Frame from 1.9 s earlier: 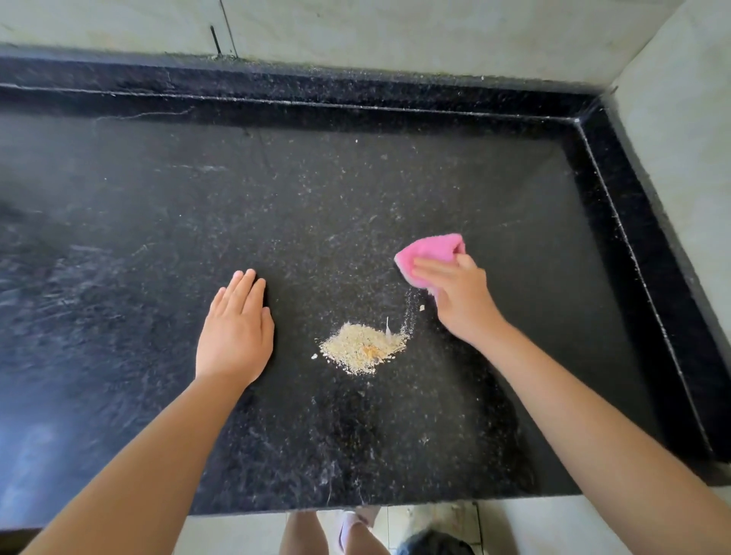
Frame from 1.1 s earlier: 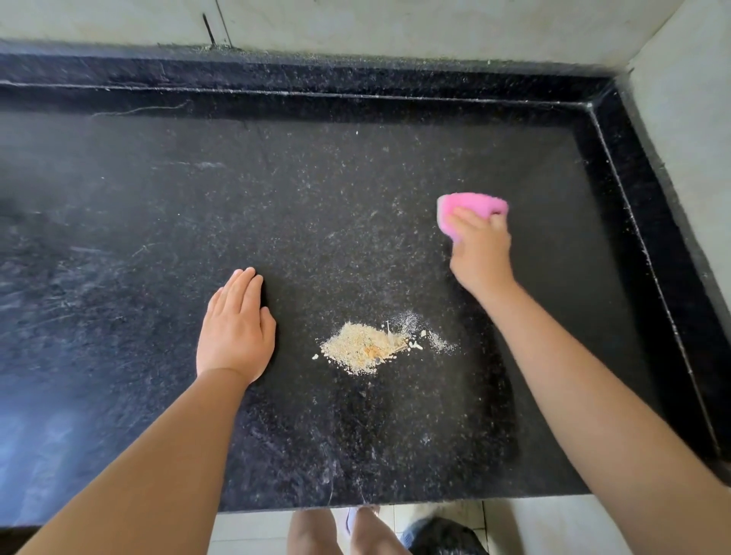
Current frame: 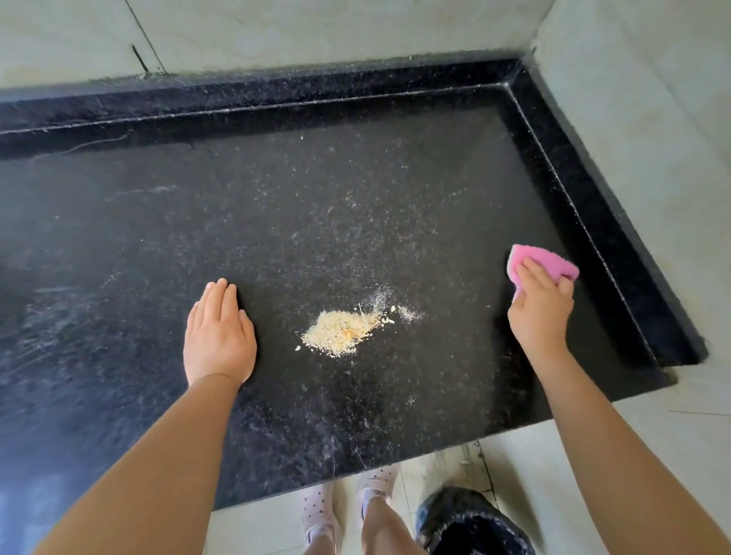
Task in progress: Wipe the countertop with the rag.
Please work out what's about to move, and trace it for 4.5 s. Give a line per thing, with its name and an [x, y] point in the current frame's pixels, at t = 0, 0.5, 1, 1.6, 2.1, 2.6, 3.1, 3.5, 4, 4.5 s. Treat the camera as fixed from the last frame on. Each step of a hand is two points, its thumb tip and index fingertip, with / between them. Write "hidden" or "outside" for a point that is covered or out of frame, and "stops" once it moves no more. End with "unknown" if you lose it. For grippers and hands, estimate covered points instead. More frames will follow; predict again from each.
pink rag: [539, 267] [476, 240] [440, 239] [336, 325] [321, 290] [323, 301] [335, 335] [364, 305] [383, 336] [302, 351]
pile of beige crumbs: [339, 331] [339, 331] [339, 331] [328, 378] [329, 395] stops
left hand: [234, 309]/[223, 283] [254, 296]/[241, 269] [271, 295]/[256, 267] [227, 321]/[213, 290] [229, 316]/[215, 284] [232, 308]/[219, 279] [223, 320]/[210, 290] [222, 322]/[210, 293] [221, 324]/[209, 290] [56, 439]/[66, 415]
right hand: [528, 293]/[520, 265] [463, 269]/[462, 229] [432, 272]/[424, 232] [361, 365]/[324, 347] [349, 329]/[308, 317] [350, 331]/[315, 330] [358, 351]/[334, 341] [383, 325]/[360, 309] [384, 359]/[368, 336] [327, 357]/[297, 357]

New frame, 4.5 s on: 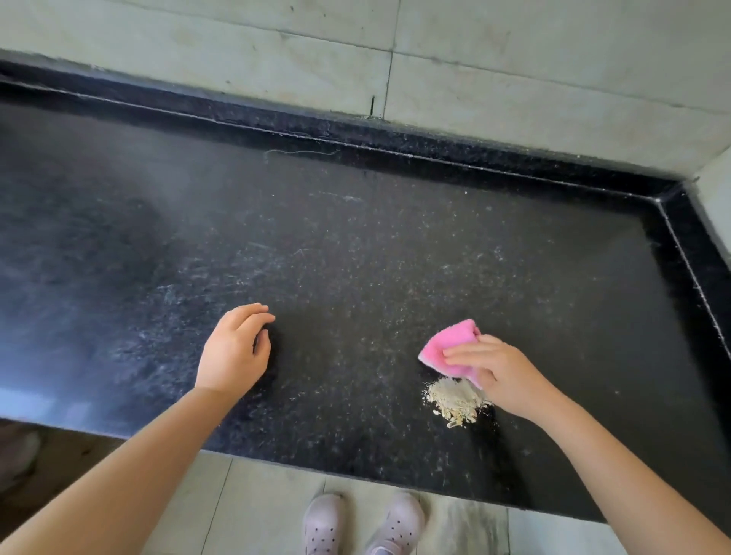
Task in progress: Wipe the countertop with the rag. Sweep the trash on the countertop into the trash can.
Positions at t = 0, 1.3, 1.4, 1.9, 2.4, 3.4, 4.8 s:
pink rag: [451, 349] [281, 205] [308, 226] [430, 355] [505, 355] [508, 187] [516, 373]
left hand: [256, 347]/[268, 332] [216, 313]/[207, 298] [217, 310]/[206, 289] [220, 314]/[217, 290] [383, 336]/[389, 311] [379, 255]/[372, 243] outside
right hand: [474, 360]/[442, 353] [286, 219]/[269, 213] [318, 236]/[293, 238] [455, 350]/[420, 363] [527, 377]/[500, 354] [501, 203]/[498, 189] [636, 552]/[612, 504]

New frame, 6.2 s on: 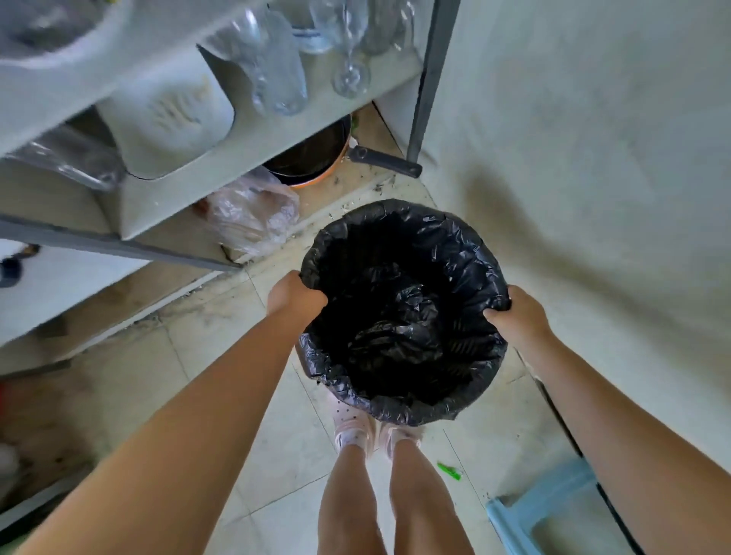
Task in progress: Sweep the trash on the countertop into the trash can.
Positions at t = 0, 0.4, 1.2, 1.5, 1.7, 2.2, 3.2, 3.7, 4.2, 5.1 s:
trash can with black liner: [402, 311] [313, 292] [196, 263] [177, 260] [184, 252] [174, 229] [154, 234] [136, 232] [131, 241] [134, 252]
pile of beige crumbs: outside outside outside outside outside outside outside outside outside [40, 253]
left hand: [318, 298]/[310, 291] [148, 321]/[133, 326] [17, 290]/[30, 293] [18, 279]/[14, 286] [6, 284]/[18, 288] outside outside outside outside outside
right hand: [489, 310]/[493, 306] [390, 149]/[406, 112] outside outside outside outside outside outside outside outside

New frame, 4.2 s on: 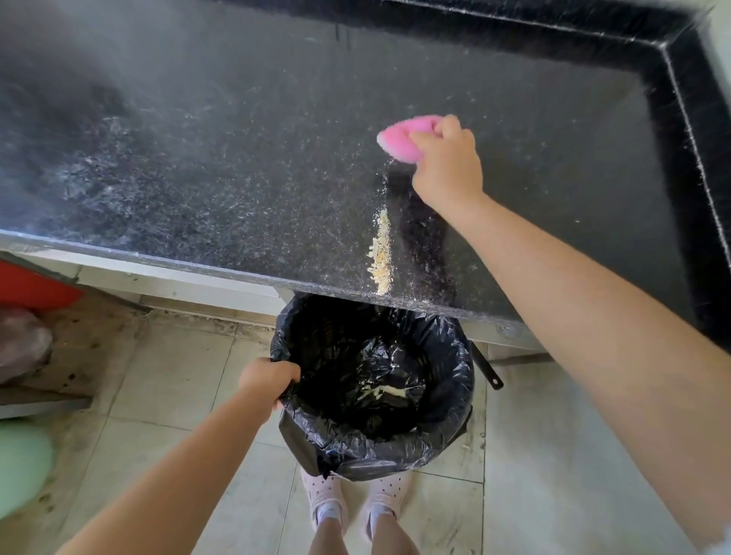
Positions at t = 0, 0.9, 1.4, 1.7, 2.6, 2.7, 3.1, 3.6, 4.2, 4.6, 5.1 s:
pink rag: [408, 138] [406, 275] [490, 206] [388, 328] [396, 379] [410, 390] [383, 375] [529, 204] [407, 134] [318, 335] [594, 216]
trash can with black liner: [372, 381] [371, 391] [380, 388] [377, 386] [364, 382] [362, 377] [361, 379] [357, 381] [346, 386] [336, 390] [364, 387]
pile of beige crumbs: [380, 254] [371, 398] [384, 397] [383, 397] [362, 394] [358, 391] [355, 391] [350, 392] [327, 383] [328, 392] [364, 393]
left hand: [289, 384]/[282, 379] [286, 386]/[284, 385] [294, 389]/[293, 387] [295, 387]/[292, 385] [285, 382]/[281, 382] [284, 380]/[280, 382] [285, 379]/[280, 380] [273, 377]/[265, 376] [253, 378]/[247, 371] [250, 380]/[242, 377] [288, 377]/[285, 374]
right hand: [431, 157]/[420, 142] [432, 297]/[407, 277] [495, 225]/[495, 212] [410, 354]/[401, 339] [388, 360]/[415, 374] [400, 361]/[417, 374] [391, 360]/[416, 374] [556, 198]/[561, 224] [411, 152]/[401, 144] [323, 326]/[321, 332] [624, 237]/[605, 206]

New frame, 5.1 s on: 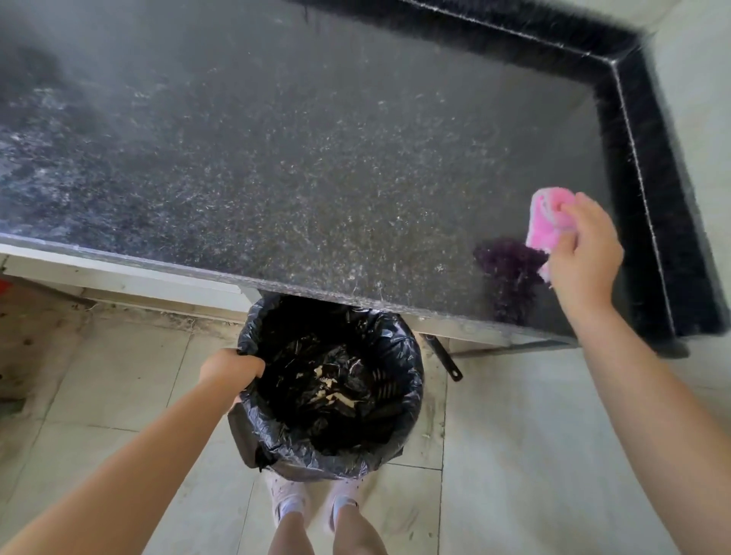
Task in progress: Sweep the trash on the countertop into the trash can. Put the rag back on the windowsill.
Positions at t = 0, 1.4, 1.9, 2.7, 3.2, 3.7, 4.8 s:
pink rag: [551, 222] [401, 418] [454, 530] [445, 526] [440, 495] [444, 452] hidden
trash can with black liner: [330, 383] [353, 406] [413, 484] [417, 492] [418, 504] [418, 504] hidden
pile of beige crumbs: [330, 391] [361, 424] [424, 496] [421, 497] hidden hidden hidden
left hand: [251, 377]/[248, 375] [302, 406]/[302, 408] [390, 456]/[393, 460] [398, 454]/[397, 449] [421, 447]/[410, 445] [432, 406]/[439, 422] unknown
right hand: [576, 243]/[560, 213] [407, 404]/[401, 404] [464, 526]/[473, 535] [454, 527]/[452, 528] [444, 490]/[446, 480] [438, 445]/[450, 454] unknown

